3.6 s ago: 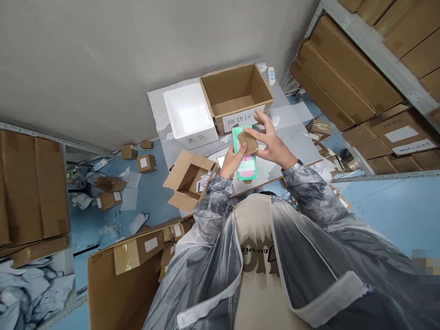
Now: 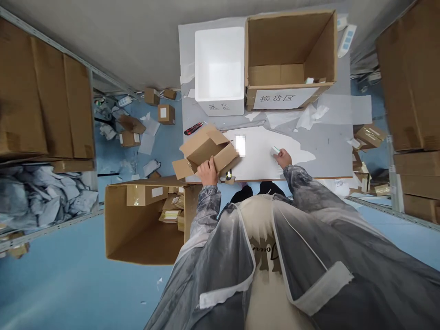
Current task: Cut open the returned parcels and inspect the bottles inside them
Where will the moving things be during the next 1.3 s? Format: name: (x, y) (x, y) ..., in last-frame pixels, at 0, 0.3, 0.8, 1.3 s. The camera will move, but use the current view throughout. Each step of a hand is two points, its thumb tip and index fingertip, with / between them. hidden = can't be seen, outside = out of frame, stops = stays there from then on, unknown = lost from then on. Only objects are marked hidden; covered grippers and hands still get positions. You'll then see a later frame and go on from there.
open cardboard box with crumpled paper: (206, 154) (233, 147) (334, 138) outside
left hand: (219, 171)/(213, 158) (241, 170)/(246, 166) (303, 176)/(308, 166) (439, 153)/(423, 111)
right hand: (276, 156)/(278, 156) (241, 154)/(241, 155) (355, 171)/(348, 164) outside/(433, 191)

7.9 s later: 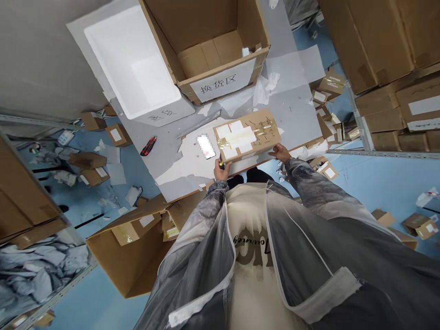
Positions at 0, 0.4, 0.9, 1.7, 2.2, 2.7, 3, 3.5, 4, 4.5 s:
taped cardboard parcel with white labels: (247, 137) (248, 143) (249, 142) (245, 143) (248, 141) (251, 139) (251, 140) (252, 139) (247, 144) (243, 148)
yellow and black utility knife: (221, 162) (206, 167) (250, 138) (228, 153) (214, 163) (224, 159) (227, 159) (230, 164) (213, 172) (257, 125)
left hand: (231, 161)/(225, 162) (217, 164)/(213, 166) (255, 142)/(253, 134) (226, 159)/(234, 148) (212, 171)/(214, 160) (225, 165)/(220, 155) (227, 166)/(223, 156) (232, 175)/(228, 165) (216, 177)/(211, 165) (254, 126)/(255, 126)
right hand: (265, 150)/(266, 144) (273, 137)/(267, 133) (263, 141)/(262, 134) (267, 137)/(267, 135) unknown

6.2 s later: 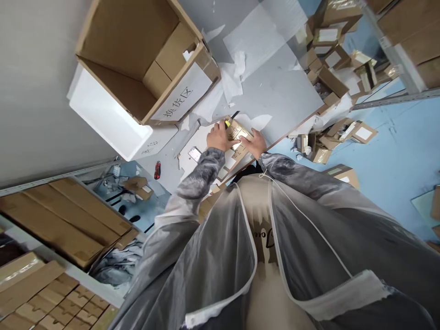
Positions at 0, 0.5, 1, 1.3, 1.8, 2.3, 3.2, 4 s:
taped cardboard parcel with white labels: (230, 151) (228, 144) (230, 147) (227, 144) (229, 142) (238, 142) (230, 136) (237, 144)
yellow and black utility knife: (228, 123) (238, 135) (231, 128) (210, 119) (204, 135) (204, 178) stops
left hand: (238, 139)/(225, 120) (235, 138)/(229, 122) (226, 132)/(221, 126) (211, 126)/(209, 125) (214, 144)/(201, 126) (221, 172)/(213, 169) (240, 159)/(237, 148) (241, 155)/(241, 157)

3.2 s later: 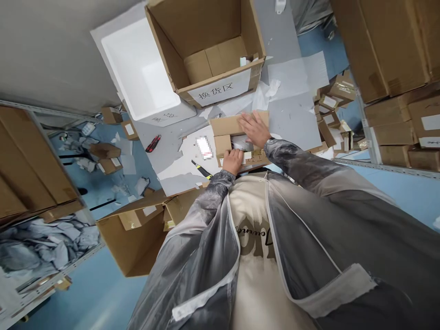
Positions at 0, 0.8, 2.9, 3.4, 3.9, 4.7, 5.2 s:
taped cardboard parcel with white labels: (241, 140) (242, 149) (241, 143) stops
white wrapping sheet: (241, 143) (241, 143) hidden (245, 139) (241, 137) (219, 132) (219, 132)
left hand: (240, 164)/(242, 153) (244, 160)/(242, 162) (246, 167)/(232, 141) (248, 167)/(237, 141) (249, 168)/(234, 140) (246, 158)/(227, 136) (248, 146)/(242, 127)
right hand: (241, 139)/(234, 127) (249, 131)/(246, 128) unknown

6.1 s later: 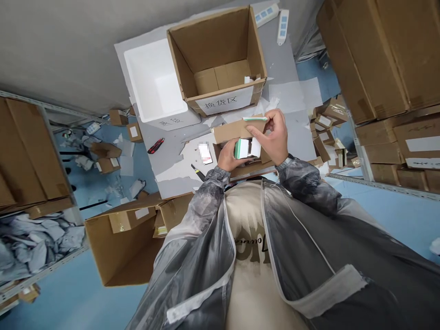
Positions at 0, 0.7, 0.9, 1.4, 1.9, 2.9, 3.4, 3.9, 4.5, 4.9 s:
green and white product box: (247, 148) (232, 146) (233, 146) (233, 150) (242, 154) (240, 162) (242, 147) (242, 161) stops
left hand: (253, 159)/(242, 141) (246, 156)/(233, 145) (244, 152)/(231, 140) (235, 149)/(225, 134) (248, 160)/(238, 148) (242, 164)/(241, 158) (249, 151)/(242, 142) (250, 163)/(243, 155) (245, 163)/(240, 156) (246, 164)/(240, 156)
right hand: (244, 133)/(250, 118) (257, 140)/(255, 141) (241, 161)/(241, 157) (227, 152)/(225, 138) (245, 158)/(247, 153) (243, 166)/(244, 158) (246, 151)/(246, 142) (245, 165)/(243, 157) (244, 163)/(242, 157) (250, 159)/(248, 150)

